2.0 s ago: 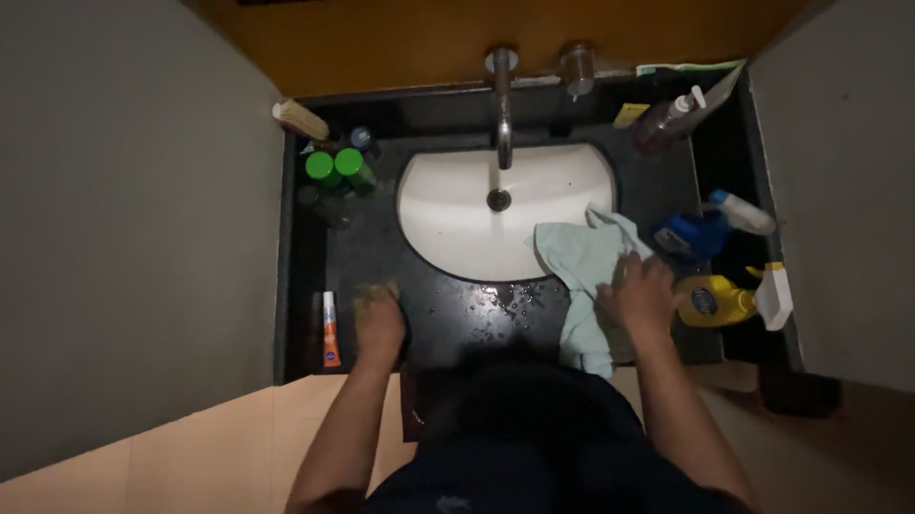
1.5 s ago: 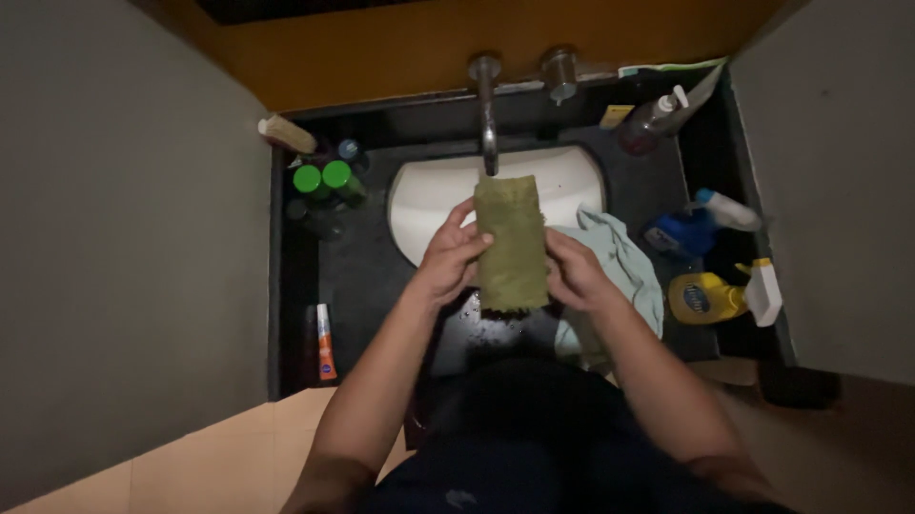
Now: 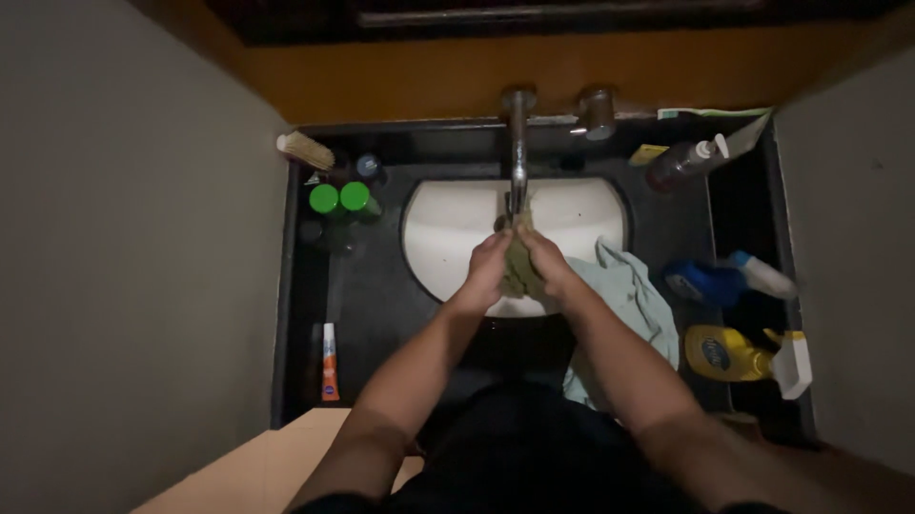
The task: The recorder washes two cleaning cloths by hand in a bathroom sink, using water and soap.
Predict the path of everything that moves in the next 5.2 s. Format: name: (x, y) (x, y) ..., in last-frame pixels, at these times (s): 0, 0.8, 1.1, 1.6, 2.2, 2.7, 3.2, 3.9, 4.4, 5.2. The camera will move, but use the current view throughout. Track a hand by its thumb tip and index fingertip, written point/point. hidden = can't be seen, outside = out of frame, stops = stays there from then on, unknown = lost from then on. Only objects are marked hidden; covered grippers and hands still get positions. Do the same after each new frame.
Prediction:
olive green cloth: (519, 260) (519, 240) (523, 247) (511, 220) (510, 249) (514, 241) (515, 249) (528, 243) (523, 248) (508, 256)
left hand: (509, 235)/(518, 234) (506, 201)/(511, 196) (495, 177)/(519, 202) (511, 214)/(516, 208) (505, 212)/(502, 240) (491, 224)/(496, 228) (489, 214)/(498, 239) (525, 222)/(536, 225) (521, 213)/(529, 207) (492, 209)/(504, 223)
right hand: (522, 225)/(507, 229) (512, 258)/(509, 245) (511, 259)/(506, 258) (511, 231)/(501, 225) (523, 241)/(518, 254) (533, 224)/(525, 222) (533, 222)/(523, 224) (523, 240)/(542, 223) (517, 267)/(512, 268) (502, 270)/(511, 266)

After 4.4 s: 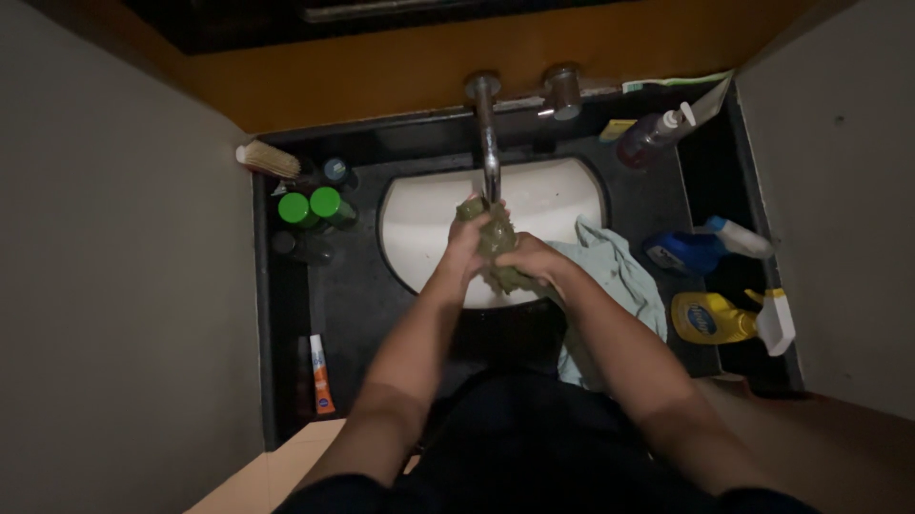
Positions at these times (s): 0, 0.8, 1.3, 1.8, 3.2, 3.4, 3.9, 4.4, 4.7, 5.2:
olive green cloth: (496, 246) (483, 255) (499, 243) (498, 241) (461, 237) (468, 232) (485, 226) (521, 214) (559, 192) (541, 204)
left hand: (494, 209)/(501, 201) (465, 208)/(479, 219) (490, 213)/(493, 213) (490, 218)/(483, 217) (455, 213)/(453, 206) (468, 224)/(458, 205) (462, 221)/(456, 196) (540, 253)/(526, 230) (547, 199)/(550, 188) (540, 192)/(541, 205)
right hand: (495, 263)/(491, 265) (481, 268)/(490, 263) (502, 221)/(500, 222) (499, 222)/(498, 218) (483, 245)/(485, 230) (478, 238)/(483, 232) (520, 188)/(518, 191) (534, 185)/(540, 190) (631, 143)/(622, 156) (695, 76)/(685, 96)

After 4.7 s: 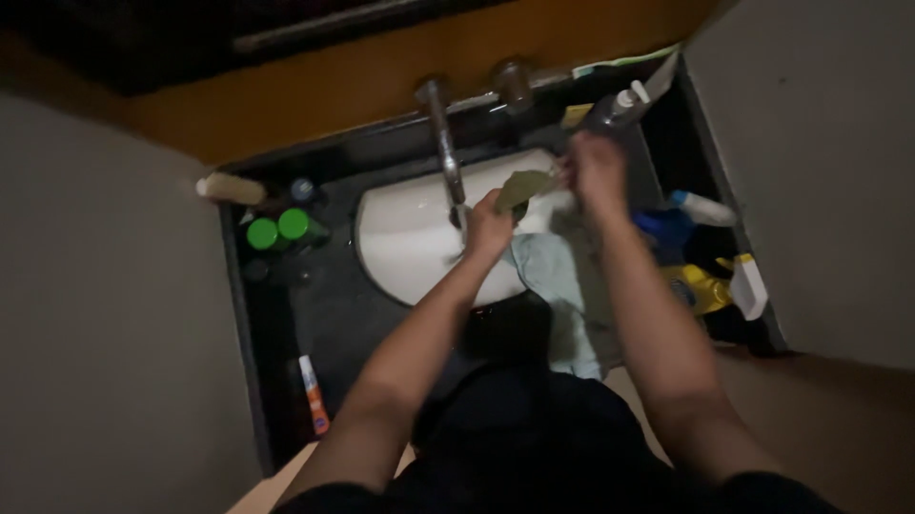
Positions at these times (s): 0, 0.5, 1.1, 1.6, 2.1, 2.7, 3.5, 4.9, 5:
olive green cloth: (520, 191) (504, 205) (501, 221) (494, 230) (508, 181) (553, 160) (539, 129) (421, 178) (416, 171)
left hand: (509, 200)/(511, 189) (501, 194)/(505, 206) (487, 198)/(496, 213) (475, 213)/(481, 221) (510, 174)/(523, 189) (503, 89)/(509, 95) (561, 210)/(537, 154) (400, 163)/(444, 140) (416, 164)/(431, 137)
right hand: (580, 136)/(575, 149) (634, 64)/(628, 84) (632, 68)/(625, 86) (637, 71)/(627, 87) (579, 146)/(563, 159) (584, 123)/(584, 125) (559, 101)/(566, 99) (426, 151)/(412, 93) (435, 145)/(421, 89)

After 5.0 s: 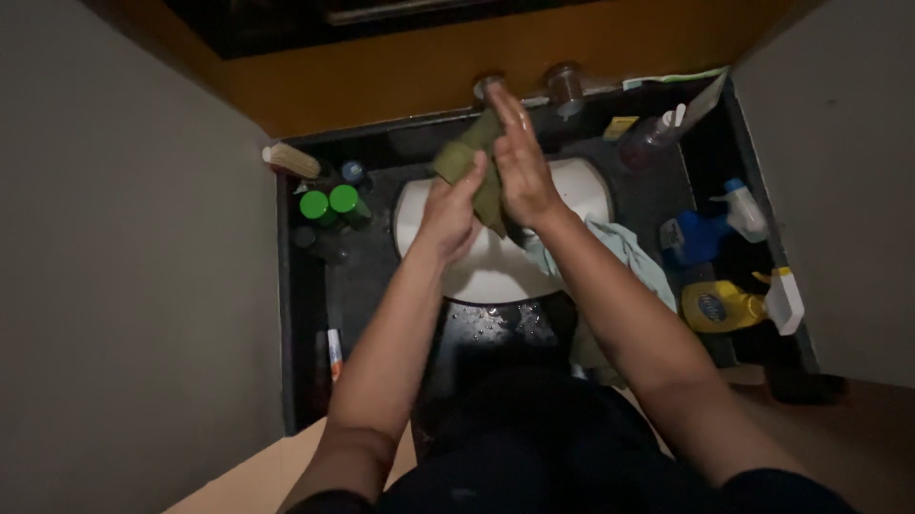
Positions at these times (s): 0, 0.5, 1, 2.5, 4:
olive green cloth: (476, 164) (468, 185) (476, 209) (489, 161) (503, 167)
left hand: (478, 158)/(493, 136) (447, 193)/(444, 168) (453, 178)/(459, 176) (486, 197)/(476, 187) (528, 204)/(505, 178)
right hand: (499, 141)/(494, 88) (506, 159)/(502, 151) (492, 173)/(481, 165) (480, 140)/(489, 122) (498, 119)/(502, 118)

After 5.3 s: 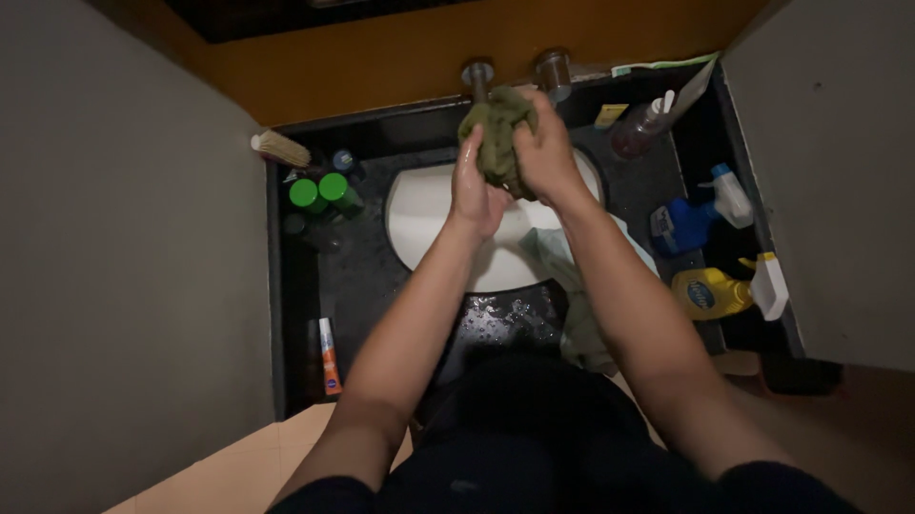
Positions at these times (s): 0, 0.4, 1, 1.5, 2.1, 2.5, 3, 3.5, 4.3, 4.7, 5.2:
olive green cloth: (500, 140) (543, 156) (655, 147) (658, 130) (636, 156) (584, 196) (520, 159) (507, 191) (501, 193) (496, 198) (497, 188)
left hand: (474, 131)/(512, 121) (547, 138)/(546, 133) (656, 141)/(645, 143) (659, 121)/(650, 131) (630, 145)/(622, 151) (557, 163)/(597, 176) (528, 143)/(528, 129) (466, 144)/(500, 164) (489, 169)/(489, 151) (468, 192)/(451, 185) (494, 193)/(471, 174)
right hand: (523, 121)/(511, 98) (584, 120)/(564, 141) (716, 100)/(691, 113) (707, 88)/(692, 95) (673, 120)/(664, 119) (617, 149)/(605, 164) (522, 202)/(531, 148) (511, 195)/(517, 179) (499, 196)/(498, 161) (518, 149)/(516, 160) (500, 141)/(503, 143)

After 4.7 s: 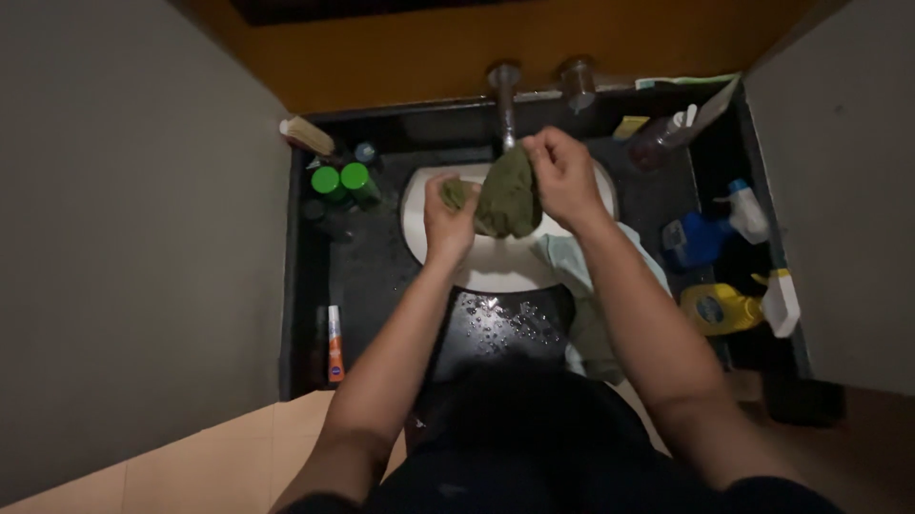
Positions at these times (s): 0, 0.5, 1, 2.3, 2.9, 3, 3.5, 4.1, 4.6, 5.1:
olive green cloth: (503, 194) (505, 182) (479, 211) (476, 210) (488, 154) (503, 155) (507, 125) (506, 125) (509, 135) (511, 151)
left hand: (475, 186)/(460, 178) (501, 187)/(479, 166) (475, 204)/(444, 153) (443, 208)/(426, 179) (448, 151)/(490, 131) (444, 151)/(495, 126) (463, 146)/(500, 116) (471, 145)/(518, 122) (480, 148)/(522, 126) (472, 160)/(509, 136)
right hand: (528, 146)/(526, 157) (511, 136)/(514, 138) (518, 192)/(527, 162) (547, 159)/(544, 143) (448, 214)/(468, 213) (465, 203)/(483, 206) (541, 153)/(546, 155) (529, 133)/(539, 136) (513, 145)/(535, 154) (535, 142)/(549, 151)

